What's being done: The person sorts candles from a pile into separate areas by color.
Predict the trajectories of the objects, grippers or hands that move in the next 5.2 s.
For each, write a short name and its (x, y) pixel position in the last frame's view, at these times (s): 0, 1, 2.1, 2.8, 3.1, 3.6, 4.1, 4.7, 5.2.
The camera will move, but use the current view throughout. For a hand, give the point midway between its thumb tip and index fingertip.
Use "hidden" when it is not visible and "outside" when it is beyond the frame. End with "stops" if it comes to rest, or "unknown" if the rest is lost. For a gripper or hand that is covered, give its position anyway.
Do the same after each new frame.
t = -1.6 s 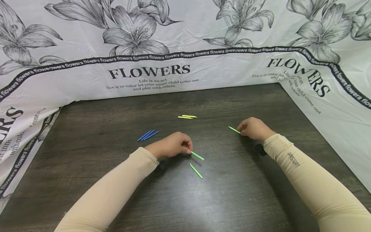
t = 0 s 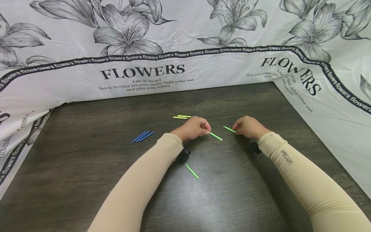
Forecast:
green candle: (216, 136) (224, 132) (228, 132) (229, 136) (228, 138) (231, 132) stops
left hand: (208, 133) (217, 128) (221, 129) (221, 133) (220, 135) (223, 128) (222, 129) (221, 113) (213, 108)

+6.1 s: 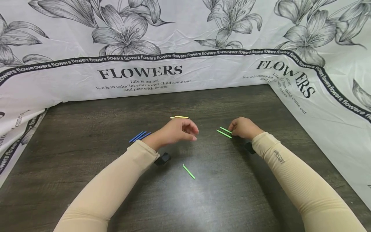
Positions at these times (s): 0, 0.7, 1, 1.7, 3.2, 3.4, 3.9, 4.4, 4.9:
left hand: (195, 137) (190, 150) (189, 155) (186, 166) (182, 168) (182, 169) (181, 169) (182, 169) (185, 165)

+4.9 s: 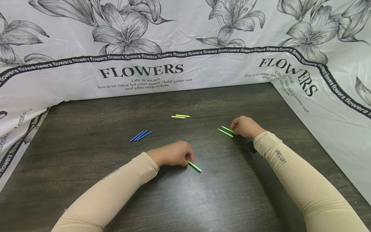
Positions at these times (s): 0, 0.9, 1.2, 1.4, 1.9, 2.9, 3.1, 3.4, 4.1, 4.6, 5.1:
green candle: (195, 166) (209, 147) (212, 142) (214, 139) (217, 134) (222, 134) (223, 134) stops
left hand: (186, 165) (200, 147) (203, 142) (205, 138) (209, 133) (214, 132) (215, 132) (215, 132) stops

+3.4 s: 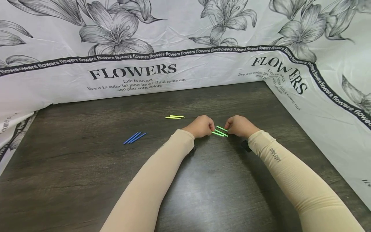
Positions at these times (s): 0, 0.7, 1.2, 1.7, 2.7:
left hand: (210, 133) (213, 134) (213, 134) (213, 133) (202, 121)

